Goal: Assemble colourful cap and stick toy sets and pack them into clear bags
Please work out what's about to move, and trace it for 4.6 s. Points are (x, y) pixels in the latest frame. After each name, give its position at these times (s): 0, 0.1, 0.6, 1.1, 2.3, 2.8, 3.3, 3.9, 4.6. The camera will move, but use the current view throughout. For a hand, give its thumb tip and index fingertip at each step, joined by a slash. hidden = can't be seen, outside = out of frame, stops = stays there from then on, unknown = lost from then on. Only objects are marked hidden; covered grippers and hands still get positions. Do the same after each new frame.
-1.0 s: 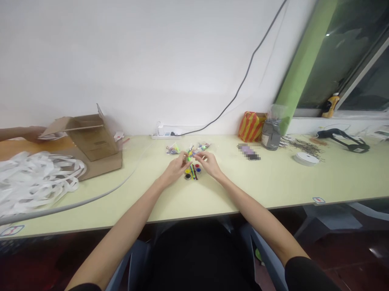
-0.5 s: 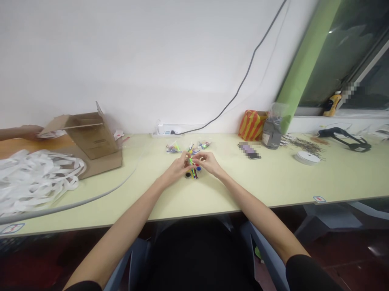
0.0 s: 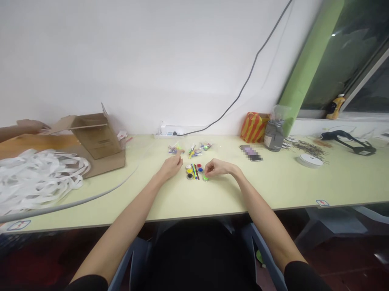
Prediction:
clear plastic bag: hidden hidden hidden (226, 146) (196, 148) (200, 159) (202, 168) (197, 164) (192, 153)
left hand: (183, 160)/(185, 153) (183, 160)/(185, 154) (180, 161)/(184, 155) (180, 162)/(182, 162) (185, 157)/(195, 147) (188, 158)/(198, 151) (194, 166)/(206, 161) (188, 163)/(198, 151) (181, 159)/(188, 145)
right hand: (207, 178)/(207, 177) (204, 178)/(205, 176) (202, 169)/(206, 168) (225, 147)/(225, 145) (203, 161)/(193, 155) (199, 163)/(189, 159) (193, 169)/(188, 170) (193, 168)/(186, 168) (199, 165)/(196, 166)

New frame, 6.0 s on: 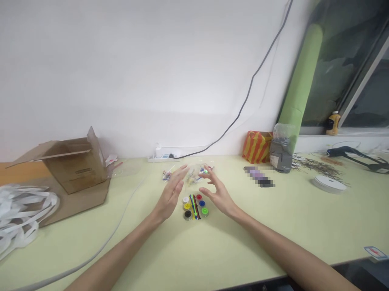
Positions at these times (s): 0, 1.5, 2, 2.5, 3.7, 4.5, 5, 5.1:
clear plastic bag: (193, 176) (221, 168) (218, 160) (218, 160) hidden hidden hidden hidden
clear plastic bag: (206, 169) (206, 169) (203, 164) (204, 165) (243, 168) (186, 175) (194, 178) (195, 178)
left hand: (183, 183)/(190, 169) (177, 184)/(183, 180) (179, 189)/(186, 185) (183, 183)/(187, 180) (185, 179)/(191, 179) (191, 185)/(187, 170) (192, 188)/(188, 169) (192, 189)/(189, 169)
right hand: (201, 187)/(203, 169) (229, 173)/(225, 165) (210, 173)/(205, 169) (215, 170)/(210, 170) (249, 160)/(244, 158) (205, 189)/(202, 178) (204, 193)/(201, 180) (203, 195)/(202, 180)

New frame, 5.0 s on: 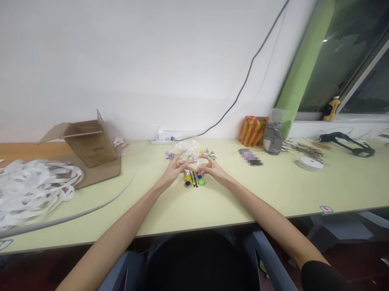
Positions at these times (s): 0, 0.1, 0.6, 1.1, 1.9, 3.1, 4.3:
clear plastic bag: (191, 153) (191, 153) (190, 151) (185, 150) (189, 151) (197, 154) (219, 145)
right hand: (199, 167)/(198, 158) (199, 169)/(198, 158) (202, 164)/(202, 155) (201, 165)/(202, 154) (204, 164)/(203, 155) (205, 158)/(207, 162) (229, 144)/(227, 146)

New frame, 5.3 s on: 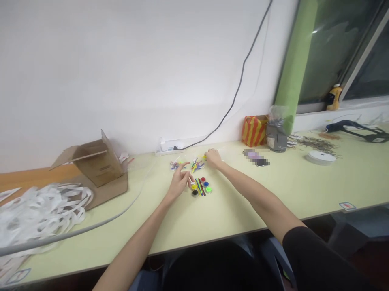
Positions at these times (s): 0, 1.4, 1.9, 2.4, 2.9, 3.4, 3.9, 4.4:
yellow round cap: (205, 157) (196, 171) (198, 174) (206, 171) (210, 168) (213, 174) (210, 177) (209, 178)
yellow plastic stick: hidden hidden hidden (199, 175) (202, 169) (212, 174) (212, 175) (214, 169)
left hand: (192, 171)/(191, 164) (199, 175)/(199, 172) (200, 177)/(201, 175) (200, 178)/(198, 173) (199, 177)/(197, 171) (186, 175)/(189, 171) (187, 176)/(189, 170) (185, 175)/(186, 169)
right hand: (206, 158)/(205, 157) (197, 174)/(199, 173) (198, 173)/(201, 173) (200, 172)/(202, 172) (201, 170)/(202, 173) (211, 175)/(211, 176) (209, 176)/(210, 176) (211, 172)/(211, 171)

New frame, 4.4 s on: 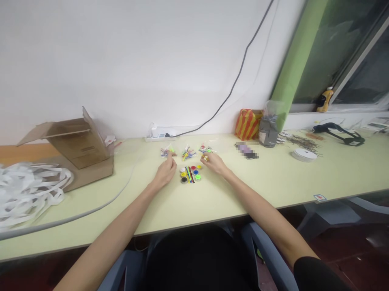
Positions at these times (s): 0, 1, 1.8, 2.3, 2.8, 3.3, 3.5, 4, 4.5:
yellow plastic stick: (205, 158) (206, 172) (204, 172) stops
blue plastic stick: hidden hidden hidden hidden hidden (194, 154) (188, 162) (187, 162) (190, 160)
left hand: (175, 163)/(177, 157) (174, 163)/(177, 156) (175, 164)/(177, 156) (175, 164)/(177, 156) (174, 164)/(176, 156) (186, 163)/(188, 158) (191, 165)/(192, 162) (190, 165)/(188, 164) (192, 169)/(190, 167)
right hand: (201, 161)/(202, 161) (209, 171)/(208, 172) (205, 174)/(208, 172) (205, 168)/(208, 169) (205, 153)/(203, 153) (198, 153)/(199, 154) (193, 163)/(193, 162) (190, 161)/(189, 162) (188, 166)/(192, 166)

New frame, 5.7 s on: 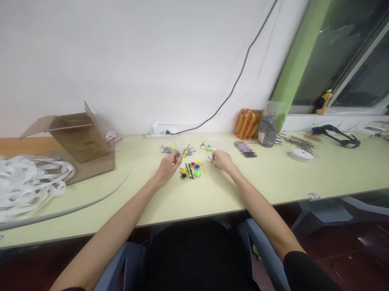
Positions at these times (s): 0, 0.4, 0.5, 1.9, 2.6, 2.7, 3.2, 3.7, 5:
blue plastic stick: (210, 158) (213, 168) (212, 167) (209, 168) (210, 168) (211, 169) (208, 171) stops
right hand: (213, 162)/(213, 162) (213, 163)/(212, 164) (212, 165)/(213, 164) (211, 168)/(209, 167) (212, 169)/(210, 170) (213, 169)/(211, 170) (208, 169)/(207, 170) (205, 170)/(204, 169) (205, 170)/(204, 171)

